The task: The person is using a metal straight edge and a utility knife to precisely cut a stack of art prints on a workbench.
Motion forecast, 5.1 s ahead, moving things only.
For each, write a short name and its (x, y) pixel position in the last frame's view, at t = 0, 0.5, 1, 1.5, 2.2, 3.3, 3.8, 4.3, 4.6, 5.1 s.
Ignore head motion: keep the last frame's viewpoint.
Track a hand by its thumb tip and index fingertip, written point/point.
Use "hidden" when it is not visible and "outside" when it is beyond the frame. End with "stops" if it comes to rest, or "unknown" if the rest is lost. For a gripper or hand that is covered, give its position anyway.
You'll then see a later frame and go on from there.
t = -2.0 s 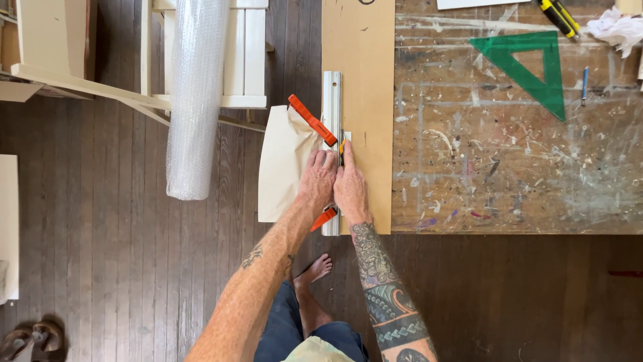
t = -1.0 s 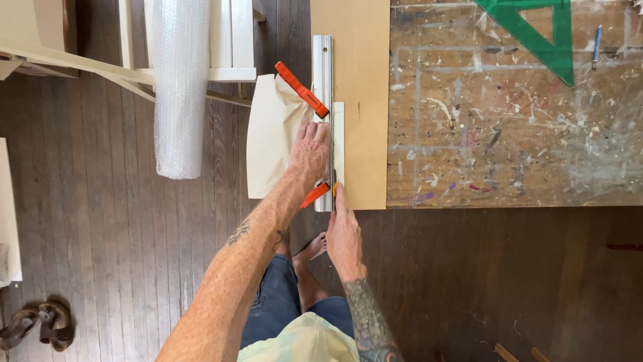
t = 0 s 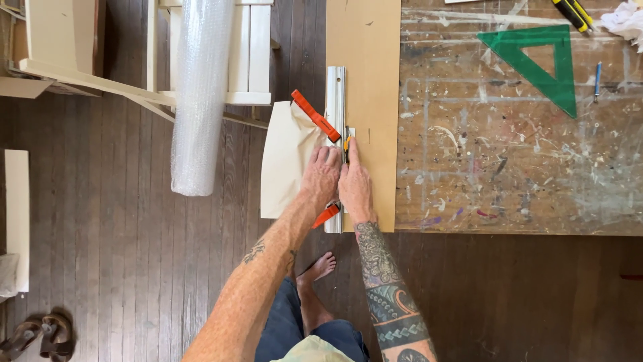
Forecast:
yellow and black utility knife: (347, 146) (346, 149) (343, 199) (347, 243) (349, 146) (345, 206) (346, 238) (349, 149) (345, 148) (345, 160)
left hand: (335, 200)/(336, 154) (345, 174)/(339, 153) (335, 204)/(333, 155) (331, 196)/(337, 153) (336, 201)/(338, 154) (336, 204)/(336, 155) (335, 204)/(336, 153) (336, 200)/(337, 154) (333, 192)/(337, 155) (344, 181)/(337, 153)
right hand: (345, 168)/(352, 137) (344, 172)/(348, 140) (342, 224)/(348, 192) (348, 262)/(357, 232) (347, 168)/(353, 138) (344, 230)/(349, 199) (345, 260)/(353, 230) (347, 171)/(356, 140) (344, 168)/(352, 138) (345, 183)/(348, 151)

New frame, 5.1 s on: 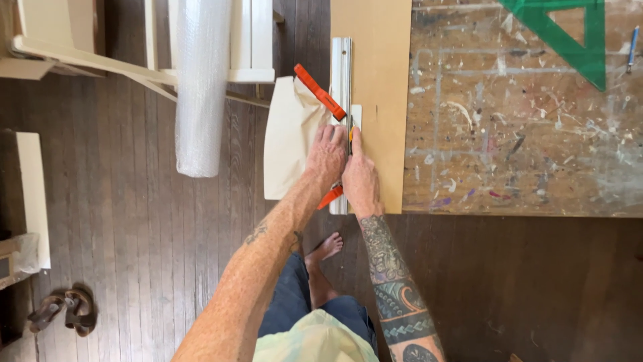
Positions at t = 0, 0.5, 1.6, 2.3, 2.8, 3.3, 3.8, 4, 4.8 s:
yellow and black utility knife: (351, 136) (351, 196) (354, 120) (354, 137) (353, 190) (357, 217) (355, 120) (354, 120) (353, 173)
left hand: (350, 159)/(343, 130) (340, 185)/(341, 133) (341, 178)/(344, 132) (352, 162)/(345, 130) (343, 184)/(343, 130) stops
right hand: (351, 160)/(354, 127) (352, 223)/(357, 189) (353, 141)/(360, 110) (356, 162)/(359, 127) (353, 217)/(359, 183) (358, 240)/(364, 206) (354, 142)/(361, 111) (352, 142)/(358, 111) (354, 199)/(359, 164)

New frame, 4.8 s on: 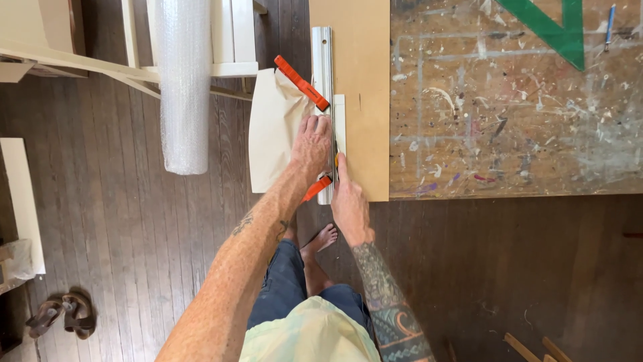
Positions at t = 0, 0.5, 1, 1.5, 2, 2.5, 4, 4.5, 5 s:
yellow and black utility knife: (337, 161) (339, 208) (336, 120) (336, 111) (331, 108) (333, 119) (336, 110) (332, 110) (333, 124)
left hand: (329, 174)/(326, 119) (327, 167)/(327, 120) (328, 172)/(326, 120) (328, 174)/(326, 119) (332, 160)/(329, 122) (336, 146)/(327, 118) (327, 166)/(326, 119) (329, 165)/(329, 122) (331, 146)/(327, 116)
right hand: (339, 187)/(342, 152) (341, 233)/(344, 201) (336, 143)/(343, 111) (335, 132)/(342, 99) (333, 133)/(336, 98) (336, 145)/(336, 110) (334, 133)/(342, 101) (333, 132)/(335, 96) (334, 149)/(334, 113)

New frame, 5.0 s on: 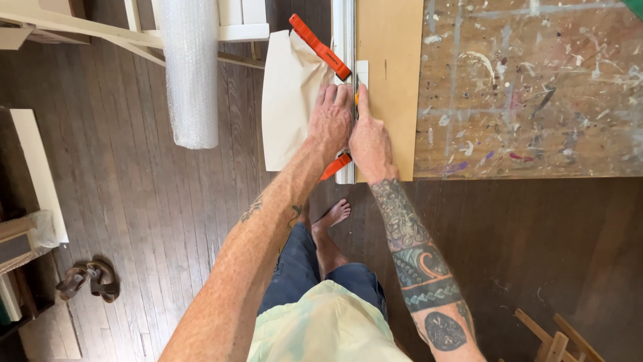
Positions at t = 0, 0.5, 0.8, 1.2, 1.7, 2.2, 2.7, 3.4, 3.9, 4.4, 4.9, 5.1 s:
yellow and black utility knife: (357, 99) (363, 165) (362, 188) (372, 150) (356, 82) (355, 86) (358, 134) (360, 189) (363, 95) (358, 85) (359, 126) (359, 155)
left hand: (352, 123)/(348, 89) (347, 147)/(349, 91) (347, 151)/(346, 93) (346, 154)/(346, 93) (349, 152)/(349, 92) (358, 113)/(351, 88) (345, 132)/(348, 88) (346, 153)/(346, 91) (347, 153)/(346, 90) (357, 117)/(352, 92) (347, 152)/(347, 89) (346, 155)/(346, 91)
right hand: (357, 128)/(359, 86) (362, 192)/(367, 156) (363, 215)/(366, 180) (371, 168)/(381, 129) (356, 106)/(363, 67) (355, 111)/(359, 71) (359, 164)/(362, 123) (361, 212)/(364, 178) (359, 123)/(372, 83) (354, 111)/(362, 68) (359, 158)/(361, 115) (360, 186)/(363, 148)

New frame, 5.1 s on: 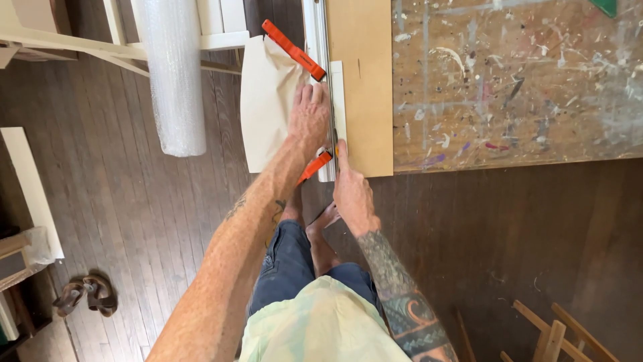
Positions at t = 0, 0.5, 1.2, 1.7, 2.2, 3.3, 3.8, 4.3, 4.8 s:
yellow and black utility knife: (337, 150) (340, 195) (330, 80) (328, 80) (327, 91) (351, 142) (329, 82) (330, 101) (337, 164)
left hand: (328, 152)/(323, 88) (326, 151)/(323, 90) (326, 150)/(326, 92) (333, 112)/(326, 87) (328, 126)/(325, 83) (328, 150)/(323, 87) (334, 133)/(325, 84) (327, 122)/(324, 81) (331, 149)/(326, 80)
right hand: (340, 180)/(340, 142) (342, 215)/(344, 182) (332, 103)/(336, 64) (328, 105)/(330, 66) (335, 116)/(332, 74) (349, 167)/(358, 130) (331, 105)/(333, 66) (334, 132)/(333, 92) (342, 190)/(343, 157)

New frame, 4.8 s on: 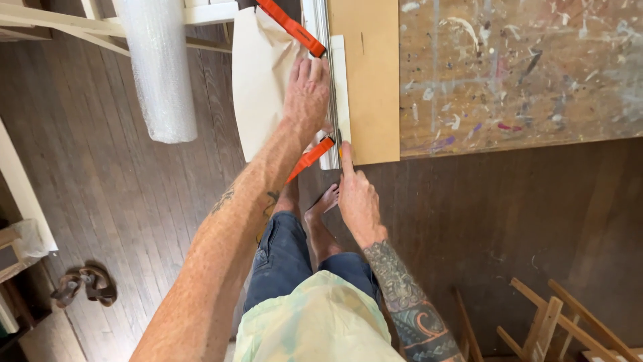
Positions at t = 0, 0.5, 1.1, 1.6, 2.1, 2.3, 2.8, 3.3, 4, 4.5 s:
yellow and black utility knife: (341, 152) (344, 173) (329, 58) (328, 65) (338, 145) (341, 169) (352, 134) (334, 57) (338, 122) (346, 165)
left hand: (332, 135)/(325, 59) (330, 133)/(323, 66) (332, 124)/(324, 62) (326, 114)/(326, 59) (331, 132)/(326, 57) stops
right hand: (346, 180)/(346, 144) (346, 202)/(346, 166) (333, 85)/(335, 40) (332, 95)/(336, 52) (353, 178)/(345, 136) (354, 197)/(348, 158) (351, 158)/(356, 117) (336, 83)/(341, 41) (353, 152)/(344, 111) (350, 195)/(349, 161)

